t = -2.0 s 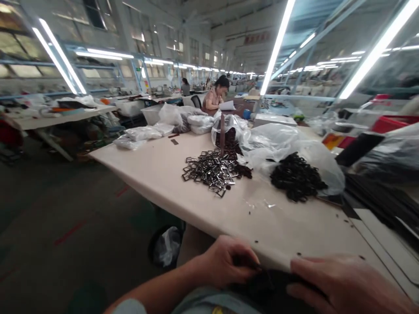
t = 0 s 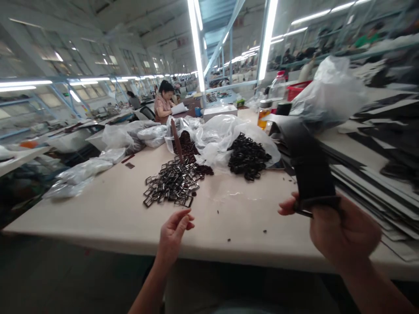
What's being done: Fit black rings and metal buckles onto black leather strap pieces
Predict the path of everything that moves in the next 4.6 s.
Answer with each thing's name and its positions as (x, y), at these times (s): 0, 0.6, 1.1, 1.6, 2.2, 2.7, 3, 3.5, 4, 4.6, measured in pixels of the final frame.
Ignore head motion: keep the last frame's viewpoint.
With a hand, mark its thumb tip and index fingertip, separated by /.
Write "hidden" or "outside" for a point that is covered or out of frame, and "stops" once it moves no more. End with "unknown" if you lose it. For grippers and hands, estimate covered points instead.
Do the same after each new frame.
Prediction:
black leather strap with metal buckle: (309, 166) (330, 187) (330, 187) (331, 186) (301, 182) (280, 185) (287, 186) (301, 189) (295, 190) (272, 183)
small black ring: hidden hidden hidden (286, 173) (292, 194) (289, 202) (292, 207) (302, 203) hidden hidden
left hand: (190, 215)/(191, 210) (239, 178)/(239, 179) (262, 176)/(263, 177) (291, 170)/(279, 172) (296, 199)/(283, 199) (290, 209)/(287, 198) (288, 210)/(296, 203) (293, 203)/(292, 204) (276, 172)/(286, 183) (296, 197)/(301, 198)
right hand: (319, 196)/(305, 196) (338, 202)/(328, 212) (340, 203)/(327, 212) (337, 202)/(326, 212) (308, 200)/(293, 206) (283, 208)/(280, 213) (287, 214)/(282, 208) (312, 204)/(294, 206) (303, 210)/(296, 212) (293, 208)/(284, 210)

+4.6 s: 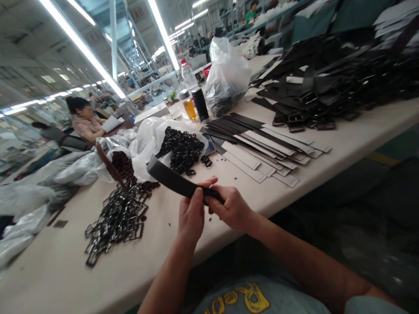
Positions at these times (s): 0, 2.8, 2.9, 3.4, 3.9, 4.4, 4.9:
black leather strap with slot: hidden (211, 191) (206, 221) (202, 218) (199, 228) (207, 223) (205, 222)
left hand: (199, 189)/(207, 186) (184, 229)/(183, 205) (168, 219)/(175, 203) (186, 217)/(191, 214) (193, 231)/(192, 218) (174, 238)/(182, 244) (195, 223)/(202, 228)
right hand: (205, 197)/(204, 200) (232, 186)/(234, 195) (230, 218)/(233, 226) unknown

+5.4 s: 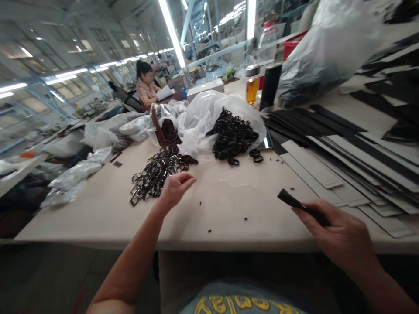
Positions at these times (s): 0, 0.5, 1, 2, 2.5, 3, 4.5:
black leather strap with slot: (302, 207) (294, 206) (299, 203) (271, 218) (261, 222) (259, 236) (274, 210)
small black ring: hidden (235, 161) (223, 137) (252, 209) (248, 208) (252, 233) hidden
left hand: (196, 181)/(195, 185) (234, 164)/(238, 165) (228, 134)/(221, 138) (250, 213)/(251, 202) (249, 218)/(245, 197) (251, 242)/(248, 238) (175, 167)/(176, 168)
right hand: (295, 208)/(297, 209) (296, 207)/(295, 211) (300, 205)/(298, 208) (268, 226)/(271, 230) unknown

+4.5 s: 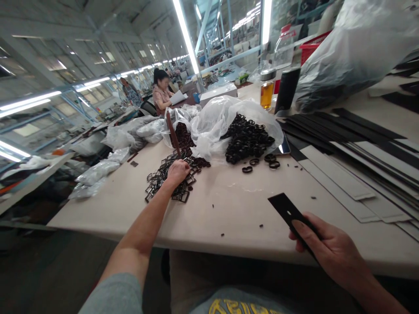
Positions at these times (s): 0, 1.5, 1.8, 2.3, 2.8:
black leather strap with slot: (295, 220) (283, 220) (239, 215) (239, 219) (240, 225)
rectangular metal buckle: (188, 167) (174, 184) (202, 201) (223, 205) (224, 211)
left hand: (188, 169)/(189, 170) (176, 177)/(176, 176) (205, 197)/(208, 195) (218, 207)/(234, 200) (223, 207)/(232, 202)
right hand: (294, 221)/(292, 233) (283, 224)/(277, 224) (244, 220)/(237, 219) (237, 223)/(234, 223) (239, 226)/(240, 232)

